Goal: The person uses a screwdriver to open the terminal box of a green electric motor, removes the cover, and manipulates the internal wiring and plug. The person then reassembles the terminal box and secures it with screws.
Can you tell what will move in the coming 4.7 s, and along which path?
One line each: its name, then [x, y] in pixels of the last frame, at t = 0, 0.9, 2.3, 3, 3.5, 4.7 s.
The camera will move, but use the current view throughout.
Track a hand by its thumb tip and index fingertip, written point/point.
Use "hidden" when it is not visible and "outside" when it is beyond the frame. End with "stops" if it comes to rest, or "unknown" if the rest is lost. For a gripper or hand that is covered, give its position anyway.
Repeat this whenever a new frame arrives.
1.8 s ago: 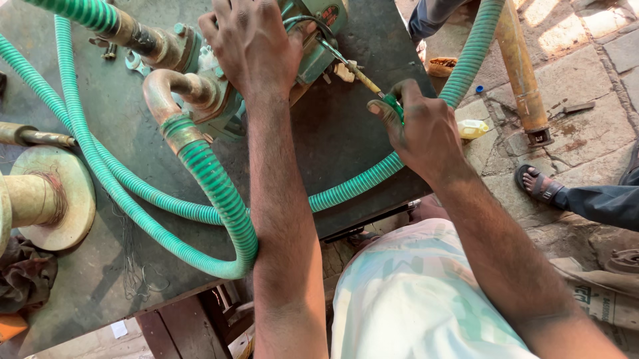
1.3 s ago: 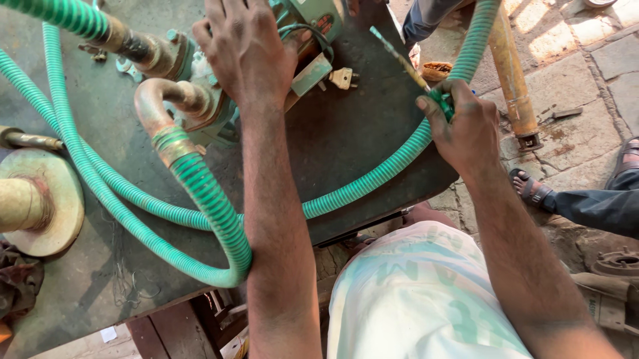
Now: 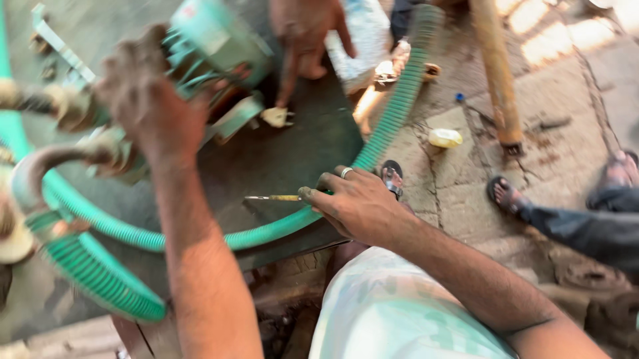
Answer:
green-handled screwdriver: [302, 198] [279, 193] [284, 188] stops
green terminal box cover: [237, 117] [237, 117] [245, 90] [256, 91] [252, 98] [252, 98]
left hand: [212, 88]/[149, 28] [222, 81]/[147, 24] [246, 116]/[242, 107] [239, 106]/[247, 105] [242, 116]/[251, 110] [233, 119]/[234, 111]
right hand: [319, 211]/[305, 194] [290, 187]/[282, 162] [249, 90]/[225, 80] [251, 113]/[232, 90] [270, 158]/[257, 136] [268, 138]/[263, 120]

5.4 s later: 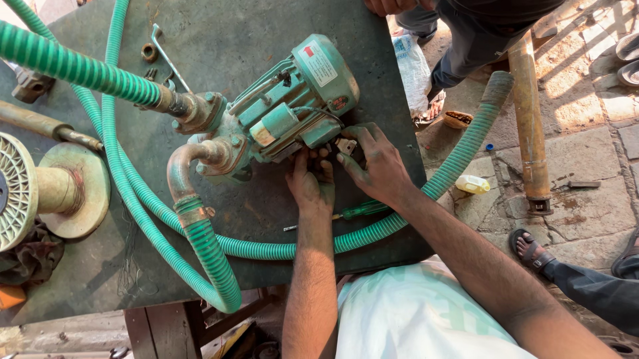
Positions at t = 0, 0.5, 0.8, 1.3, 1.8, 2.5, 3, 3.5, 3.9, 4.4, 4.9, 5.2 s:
green terminal box cover: [321, 133] [321, 133] [323, 131] [322, 132] [322, 131] [322, 131] [323, 131] [321, 130] [322, 130] [320, 132] [325, 140] [335, 166]
left hand: [302, 149]/[306, 145] [302, 148]/[306, 144] [302, 147]/[306, 144] [303, 146]/[306, 143] [302, 145]/[307, 142] [304, 146]/[308, 141] [304, 145]/[306, 142] [304, 145]/[305, 140] [306, 145]/[308, 142] [306, 156]/[309, 151] [325, 163]/[328, 162] [335, 190]/[330, 186]
right hand: [341, 157]/[347, 131] [341, 155]/[346, 130] [342, 152]/[348, 126] [338, 156]/[343, 124] [339, 154]/[344, 123] [341, 153]/[345, 123] [341, 153]/[345, 122] [340, 153]/[344, 122] [340, 153]/[345, 123] [336, 161]/[343, 124] [344, 157]/[344, 128] [358, 173]/[357, 153]

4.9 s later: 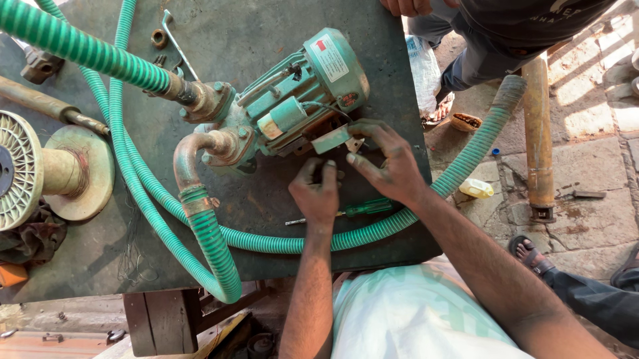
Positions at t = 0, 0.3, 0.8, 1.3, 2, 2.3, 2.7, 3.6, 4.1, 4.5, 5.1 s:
green terminal box cover: [332, 140] [340, 166] [303, 191] [290, 196] stops
white electrical plug: [354, 144] [354, 144] [354, 144] [354, 144] [354, 144] [354, 144] [354, 143] [371, 154] [367, 159] [364, 160] [356, 159]
left hand: [330, 162]/[333, 161] [338, 190]/[333, 186] [293, 211]/[289, 203] [272, 206]/[266, 203] [273, 203]/[260, 202] [267, 218]/[251, 214] [303, 233]/[291, 219] [334, 152]/[323, 145] [326, 157]/[317, 153] [327, 155]/[318, 151] [336, 159]/[328, 149]
right hand: [349, 158]/[351, 129] [362, 174]/[362, 154] [330, 210]/[325, 186] [333, 222]/[328, 200] [368, 233]/[371, 216] [362, 236]/[366, 220] [340, 163]/[352, 132] [372, 145]/[360, 146] [369, 151]/[356, 149] [369, 151]/[358, 149] [354, 170]/[356, 157]

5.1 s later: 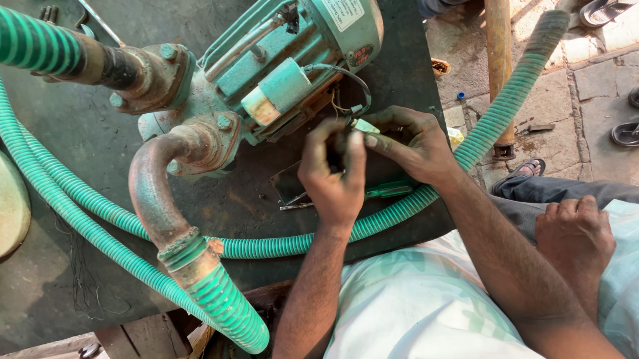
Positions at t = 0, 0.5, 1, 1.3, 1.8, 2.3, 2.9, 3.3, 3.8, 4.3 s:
white electrical plug: [364, 127] [363, 126] [365, 126] [370, 125] [371, 128] [367, 135] [367, 132] [360, 136] stops
left hand: [356, 133]/[342, 120] [352, 121]/[346, 109] [346, 126]/[348, 125] [338, 122]/[321, 107] [350, 119]/[342, 105] [341, 111]/[337, 102] [349, 126]/[338, 114] [349, 137]/[348, 127] [349, 135]/[343, 126] [334, 146]/[339, 135]
right hand: [369, 141]/[368, 125] [368, 138]/[363, 119] [373, 127]/[362, 118] [384, 117]/[364, 118] [377, 131]/[366, 119] [382, 128]/[357, 130] [381, 117]/[371, 124] [354, 151]/[361, 122] [349, 147]/[361, 125] [360, 144]/[365, 119]

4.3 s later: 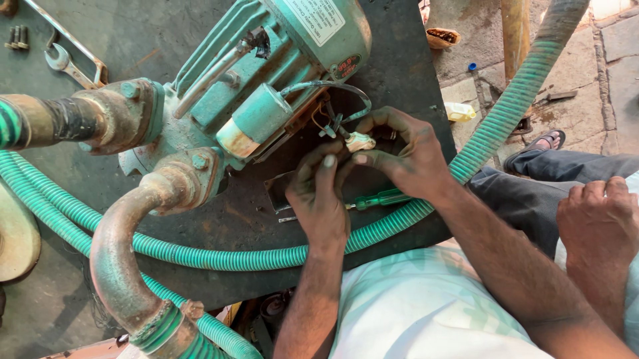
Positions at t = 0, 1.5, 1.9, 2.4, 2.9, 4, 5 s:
green-handled screwdriver: [350, 206] [350, 206] [350, 206] [350, 206] [350, 206] [398, 206] [452, 185]
white electrical plug: [359, 143] [337, 154] [336, 155] [353, 150] [358, 147] [355, 154] [349, 153]
left hand: [331, 160]/[336, 147] [324, 162]/[333, 146] [323, 164]/[334, 143] [346, 161]/[334, 142] [351, 159]/[338, 143] [367, 180]/[337, 144] [335, 162]/[346, 150]
right hand: [358, 158]/[361, 129] [425, 186]/[395, 123] [419, 161]/[408, 157] [395, 160]/[383, 156] [380, 157]/[376, 151] [453, 215]/[424, 188] [480, 219]/[469, 180]

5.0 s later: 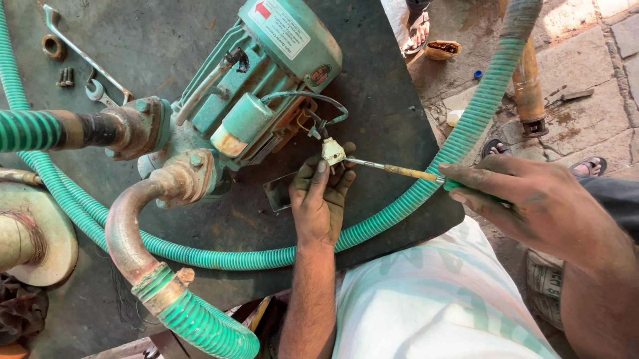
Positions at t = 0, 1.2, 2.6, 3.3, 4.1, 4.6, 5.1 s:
green-handled screwdriver: [435, 178] [409, 155] [404, 168] [408, 152] [387, 178] [395, 169] [400, 156]
left hand: [322, 162]/[333, 150] [330, 155]/[332, 144] [328, 162]/[333, 151] [333, 312]/[317, 295] [347, 276]/[342, 270] [353, 270]/[349, 266] [361, 290]/[356, 289]
right hand: [459, 207]/[446, 171] [452, 170]/[416, 152] [428, 184]/[416, 156] [470, 159]/[427, 137] [431, 180]/[414, 155] [427, 177]/[418, 148] [421, 167]/[435, 142]

